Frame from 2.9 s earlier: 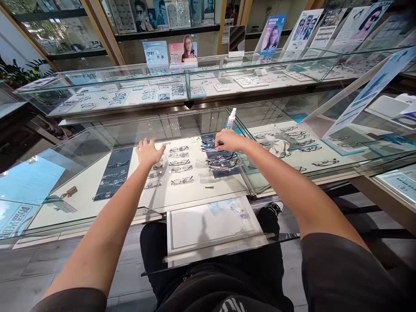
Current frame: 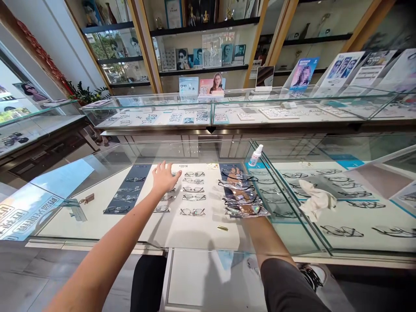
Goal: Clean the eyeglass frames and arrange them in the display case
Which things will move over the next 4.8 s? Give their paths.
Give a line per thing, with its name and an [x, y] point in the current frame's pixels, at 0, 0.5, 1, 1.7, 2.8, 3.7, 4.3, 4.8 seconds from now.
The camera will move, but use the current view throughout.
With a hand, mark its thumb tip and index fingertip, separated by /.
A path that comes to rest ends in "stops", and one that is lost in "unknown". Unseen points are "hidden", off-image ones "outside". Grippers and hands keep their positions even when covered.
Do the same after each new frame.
thin dark eyeglasses: hidden hidden hidden [216, 176] [231, 172] stops
left hand: [180, 171]/[172, 164] [169, 171]/[173, 166] [170, 172]/[173, 163] [170, 167]/[175, 164] [176, 168]/[173, 167] stops

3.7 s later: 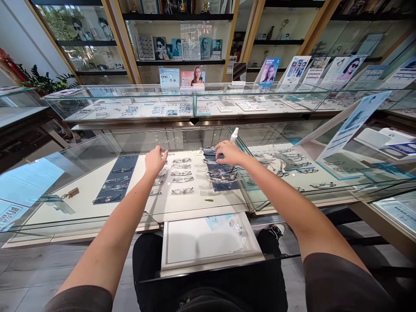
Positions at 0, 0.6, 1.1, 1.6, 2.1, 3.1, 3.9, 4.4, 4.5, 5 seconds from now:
bunch of eyeglasses with tags: [183, 185] [183, 185] [183, 185] [183, 185] [183, 185] [181, 182] [184, 252] [180, 175] [179, 173] [181, 171]
left hand: [166, 151]/[163, 153] [166, 151]/[164, 153] [165, 151]/[163, 154] [160, 155]/[163, 153] [157, 154]/[156, 148] [154, 141]/[156, 154] [159, 154]/[159, 150] [155, 153]/[156, 149] stops
right hand: [217, 160]/[218, 160] [223, 165]/[222, 164] [226, 177]/[226, 177] [220, 176]/[221, 175] [191, 222]/[190, 224] [185, 188]/[184, 188] [198, 253]/[196, 248] [188, 177]/[190, 178] [188, 175]/[189, 176] [188, 173]/[189, 173]

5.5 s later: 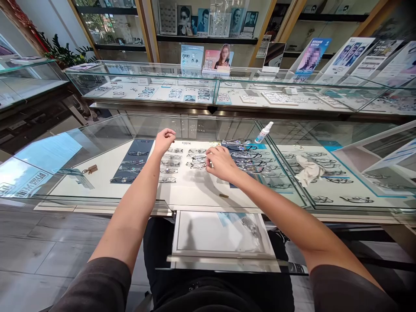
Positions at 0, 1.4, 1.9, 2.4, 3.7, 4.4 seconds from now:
thin metal eyeglasses: hidden hidden hidden [195, 175] [200, 145] [201, 149]

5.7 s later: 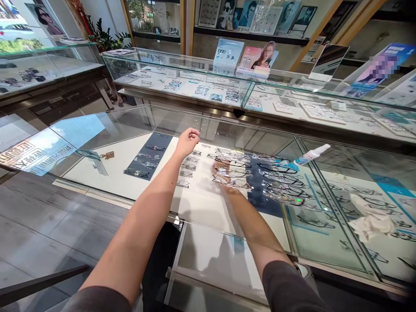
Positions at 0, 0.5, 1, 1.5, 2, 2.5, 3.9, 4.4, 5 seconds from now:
white drawer: [221, 267] [221, 267] [221, 267] [221, 267] [221, 267] [221, 267] [238, 278] hidden hidden
glass display case door: [233, 293] [233, 293] [233, 293] [233, 293] [233, 293] [233, 293] [242, 281] [236, 237] [259, 235]
black wire-rim eyeglasses: hidden hidden [217, 179] [207, 259] [235, 149] [226, 145] [236, 151] stops
left hand: [198, 140]/[199, 135] [197, 136]/[198, 133] [196, 136]/[198, 133] [198, 134]/[197, 132] [198, 134]/[196, 134] [197, 136]/[195, 135] [202, 199]/[201, 197] [207, 236]/[207, 216] [309, 269]/[318, 252]

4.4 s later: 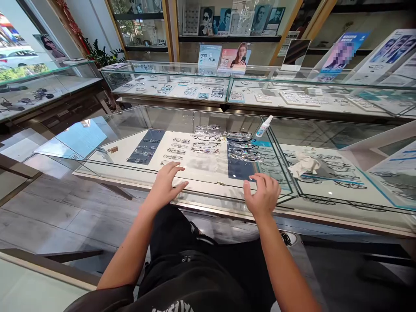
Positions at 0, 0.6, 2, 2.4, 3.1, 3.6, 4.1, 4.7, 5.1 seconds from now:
white cleaning cloth: [304, 165] [304, 165] [251, 138] [170, 145] stops
glass display case door: [211, 189] [228, 186] [221, 188] stops
eyeglasses with pinkish frame: [245, 156] [245, 156] [245, 156] [245, 156] [248, 154] [232, 121] [217, 112] [226, 107] [233, 105]
left hand: [186, 181]/[186, 172] [247, 187]/[255, 179] [246, 131]/[252, 123] [183, 135]/[174, 134] [244, 157]/[244, 157] [230, 125]/[225, 128] [218, 114]/[213, 118] [220, 116]/[215, 120] [222, 118]/[217, 122]
right hand: [247, 181]/[248, 178] [243, 187]/[254, 170] [243, 186]/[256, 169] [242, 185]/[254, 169] [243, 185]/[254, 170] [254, 160]/[251, 155] [221, 117]/[220, 117] [239, 113]/[237, 115] [229, 116]/[240, 105]

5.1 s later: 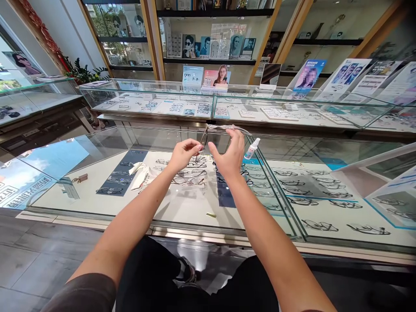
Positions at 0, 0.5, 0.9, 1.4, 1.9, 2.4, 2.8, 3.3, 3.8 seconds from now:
white cleaning cloth: [138, 176] [138, 176] [138, 176] [138, 176] [138, 176] [138, 175] [128, 168] [123, 160] [119, 166]
eyeglasses with pinkish frame: [216, 131] [216, 130] [206, 121] [216, 127] [222, 127] [221, 130] [222, 128] [221, 130] [219, 131]
left hand: [204, 146]/[200, 149] [205, 146]/[201, 149] [197, 139]/[194, 142] [203, 145]/[201, 146] [179, 149]/[182, 147] [140, 183]/[139, 183] [124, 159]/[127, 167] [132, 162]/[125, 160] [125, 150]/[119, 156]
right hand: [213, 142]/[224, 130] [216, 147]/[225, 128] [216, 155]/[216, 138] [197, 153]/[196, 147] [202, 151]/[199, 143] [200, 153]/[196, 146] [200, 153]/[196, 147] [200, 153]/[196, 148] [198, 155]/[194, 150]

